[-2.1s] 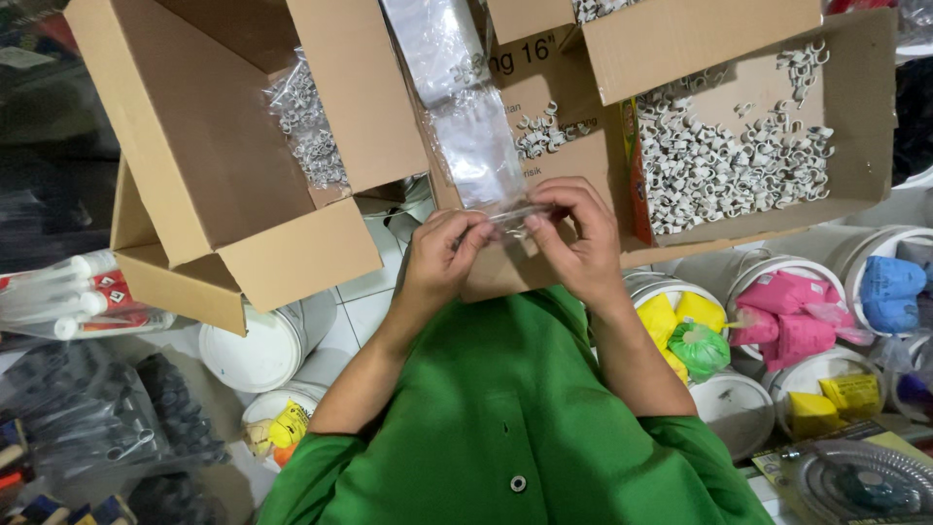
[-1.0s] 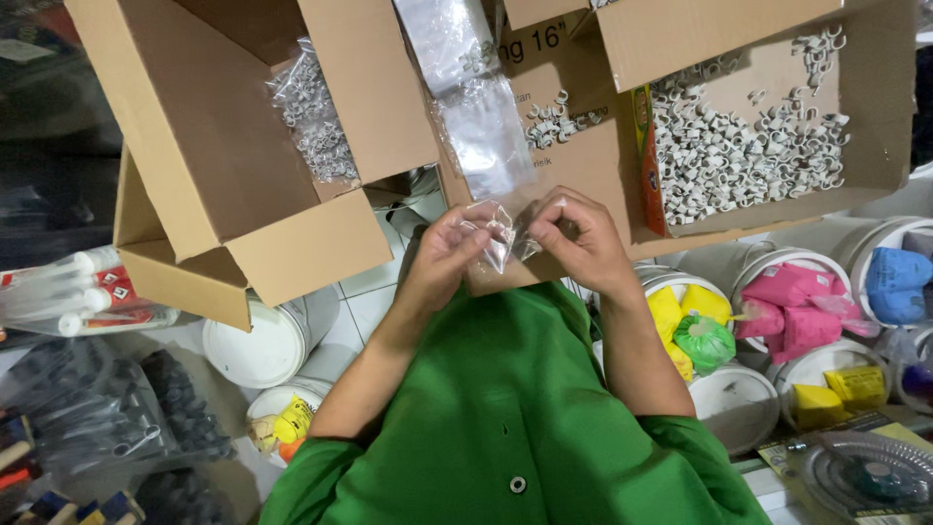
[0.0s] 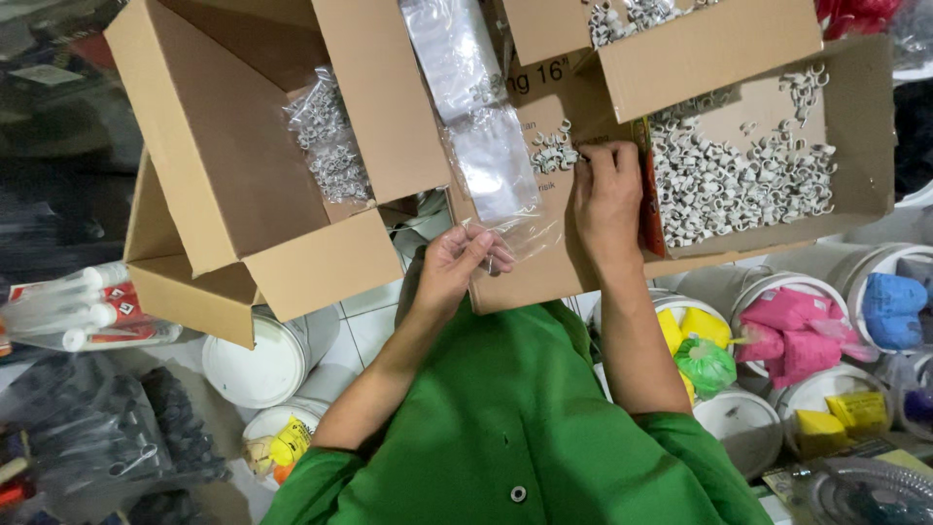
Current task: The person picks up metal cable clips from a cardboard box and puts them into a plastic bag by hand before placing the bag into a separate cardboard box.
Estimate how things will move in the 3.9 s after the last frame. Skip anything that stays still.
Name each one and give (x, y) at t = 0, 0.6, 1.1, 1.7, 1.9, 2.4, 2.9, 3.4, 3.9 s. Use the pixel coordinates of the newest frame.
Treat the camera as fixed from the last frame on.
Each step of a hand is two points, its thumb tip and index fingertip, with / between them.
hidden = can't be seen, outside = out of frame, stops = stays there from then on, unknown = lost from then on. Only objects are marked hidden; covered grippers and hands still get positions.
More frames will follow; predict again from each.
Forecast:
white cable clip: hidden (572, 186) (570, 194) (558, 207) (584, 200) (578, 205) (574, 200) (558, 213) (563, 212)
right hand: (580, 163)/(584, 147) (577, 192)/(577, 179) (577, 197)/(575, 186) (566, 212)/(561, 202) (587, 206)/(585, 195) (584, 208)/(582, 197) (580, 206)/(575, 195) (564, 218)/(557, 207) (571, 216)/(562, 207)

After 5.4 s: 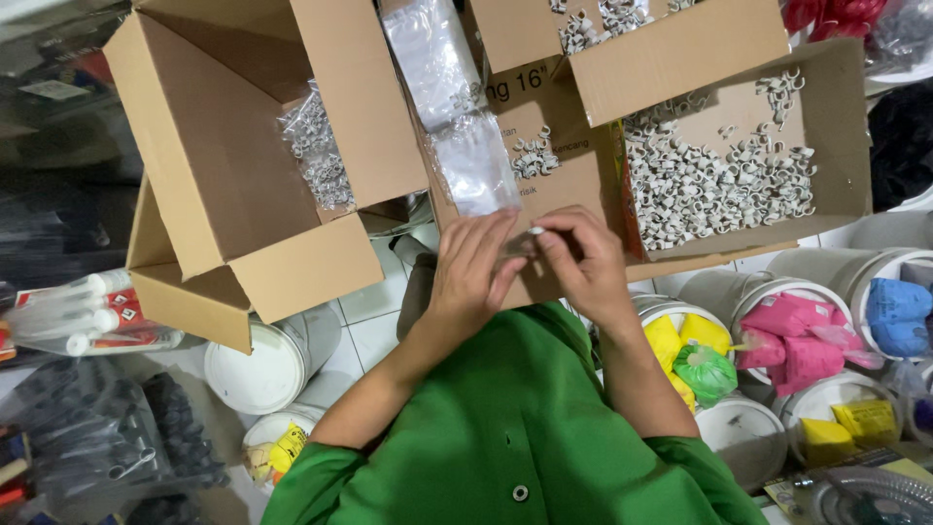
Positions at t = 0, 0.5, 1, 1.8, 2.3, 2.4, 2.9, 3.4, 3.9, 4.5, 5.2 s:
small clear plastic bag: (519, 245) (521, 258) (523, 256) (449, 245) (428, 231) (424, 229) (404, 216) (411, 220) (433, 215) (434, 213) (442, 212)
white cable clip: (536, 230) (525, 245) (526, 247) (454, 243) (430, 235) (425, 233) (405, 226) (414, 225) (431, 228) stops
white cable clip: hidden hidden hidden hidden hidden hidden hidden hidden (498, 149) (501, 155) (474, 183)
left hand: (519, 261)/(510, 215) (515, 248)/(516, 234) (516, 244)/(520, 231) (440, 231)/(446, 217) (399, 215)/(410, 202) (395, 215)/(406, 202) (393, 208)/(407, 204) (401, 204)/(415, 196) (422, 200)/(430, 192) (420, 200)/(424, 197) (432, 205)/(431, 197)
right hand: (545, 233)/(541, 223) (535, 250)/(532, 239) (536, 253)/(534, 239) (460, 254)/(453, 232) (412, 231)/(407, 210) (407, 226)/(402, 208) (430, 216)/(428, 203) (495, 158)/(501, 131) (496, 158)/(502, 142) (502, 159)/(505, 148) (472, 187)/(471, 176)

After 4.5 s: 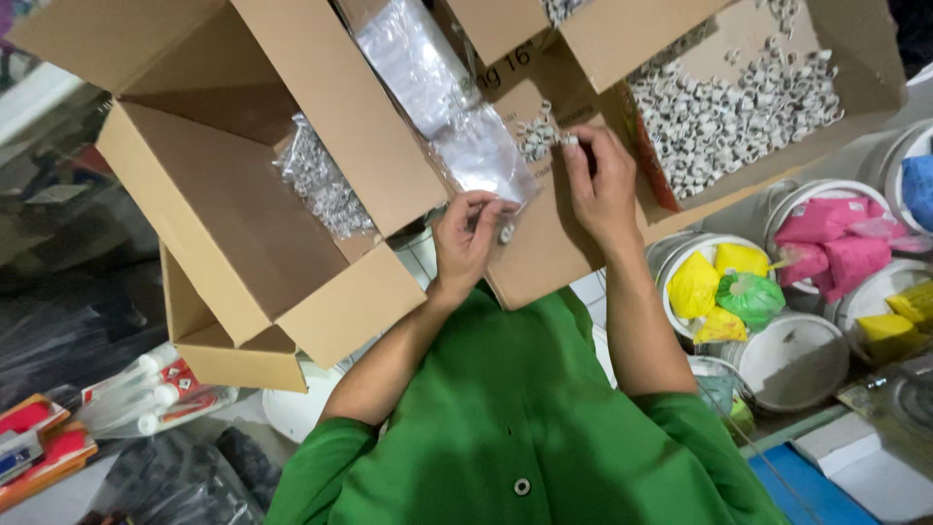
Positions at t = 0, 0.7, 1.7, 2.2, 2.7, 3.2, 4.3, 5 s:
small clear plastic bag: (510, 213) (524, 212) (527, 225) (527, 217) (531, 209) (523, 210) (537, 202) (530, 201)
white cable clip: (506, 233) (513, 234) (516, 249) (511, 248) (529, 237) (513, 231) (524, 227) (508, 226)
white cable clip: (569, 141) (559, 178) (558, 196) (551, 189) (561, 182) (547, 194) (596, 149) (579, 164)
left hand: (495, 204)/(497, 199) (512, 207)/(510, 200) (512, 207)/(509, 202) (517, 211)/(512, 203) (514, 216)/(516, 192) (503, 199)/(513, 191) (507, 207)/(515, 198) (496, 202)/(504, 190)
right hand: (571, 145)/(571, 133) (557, 183)/(553, 172) (556, 198)/(558, 185) (552, 192)/(547, 178) (562, 185)/(557, 173) (549, 195)/(547, 182) (601, 153)/(597, 141) (583, 170)/(575, 158)

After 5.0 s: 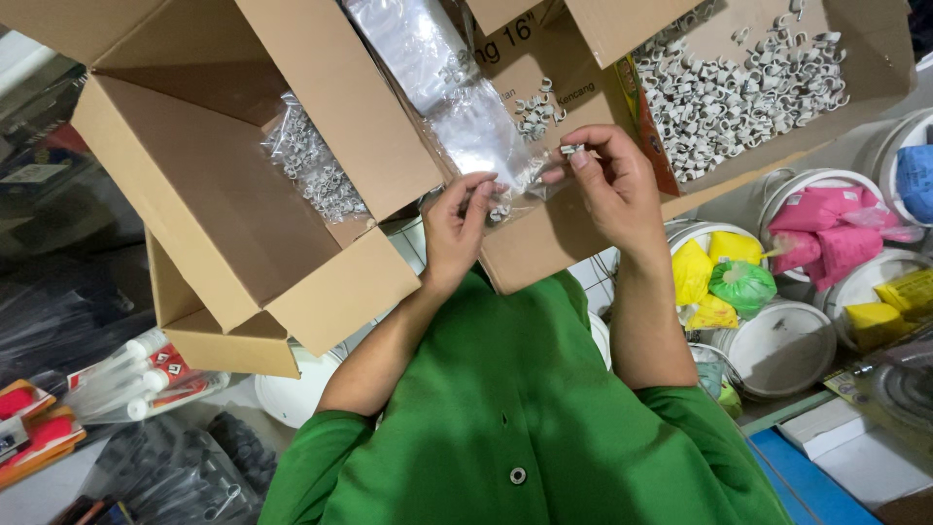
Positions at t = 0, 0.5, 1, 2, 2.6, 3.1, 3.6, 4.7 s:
white cable clip: (571, 149) (570, 147) (554, 166) (566, 160) (562, 174) (559, 174) (554, 170) (570, 158)
right hand: (576, 154)/(568, 142) (576, 153)/(572, 141) (556, 172)/(549, 163) (566, 162)/(563, 154) (562, 179)/(550, 173) (560, 179)/(550, 167) (552, 182)/(554, 163) (570, 166)/(563, 157)

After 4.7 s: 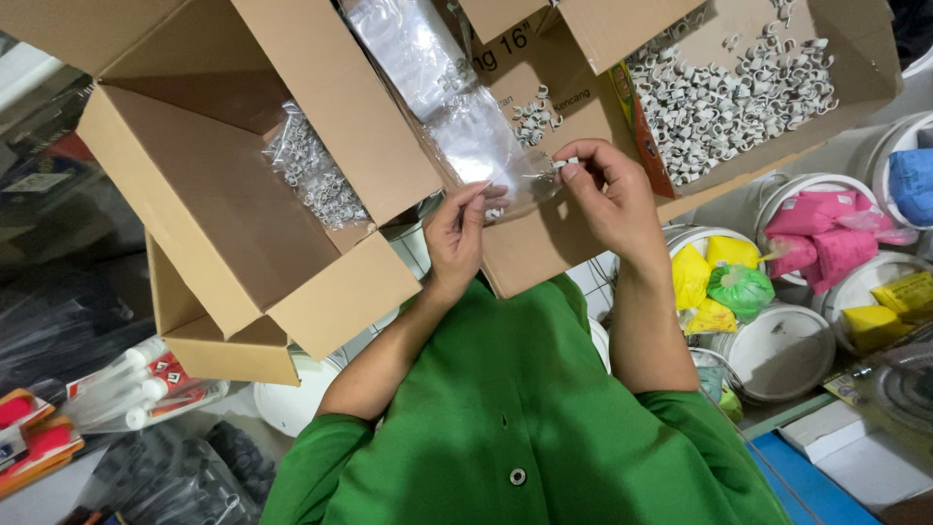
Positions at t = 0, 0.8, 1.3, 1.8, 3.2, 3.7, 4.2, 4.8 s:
small clear plastic bag: (522, 185) (516, 203) (502, 198) (502, 195) (518, 190) (515, 198) (508, 204) (506, 201)
white cable clip: hidden hidden hidden hidden (563, 151) (536, 183) hidden hidden
left hand: (481, 199)/(487, 182) (482, 194)/(501, 180) (465, 181)/(488, 167) (463, 183)/(485, 169) (471, 186)/(492, 169) (479, 188)/(501, 173) (468, 186)/(490, 174) (468, 186)/(490, 174)
right hand: (567, 170)/(560, 161) (547, 209)/(533, 179) (595, 143)/(592, 113) (551, 126)/(550, 107) (567, 157)/(576, 146) (543, 191)/(543, 174) (559, 131)/(542, 92) (555, 132)/(556, 116)

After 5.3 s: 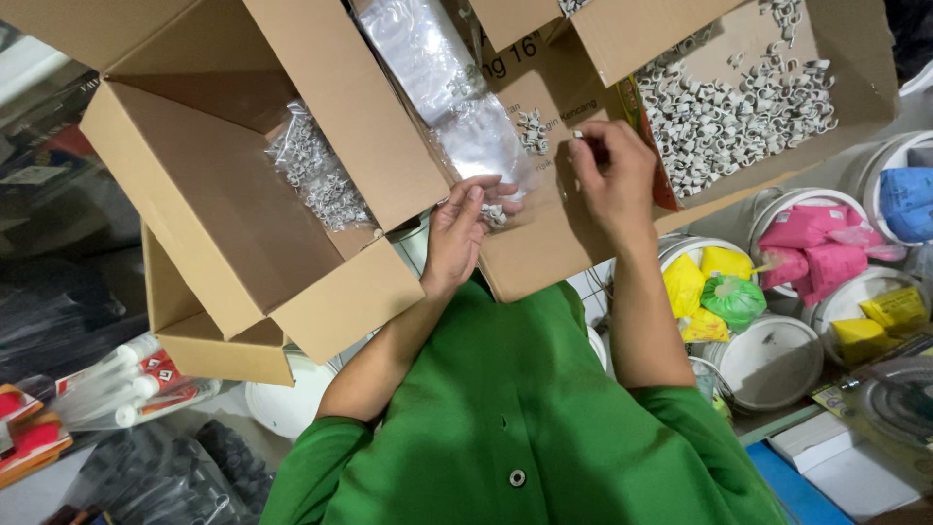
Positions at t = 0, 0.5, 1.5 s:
white cable clip: (577, 134) (549, 186) hidden
right hand: (577, 142)/(584, 132) (558, 194)/(557, 175) (548, 141)/(553, 128)

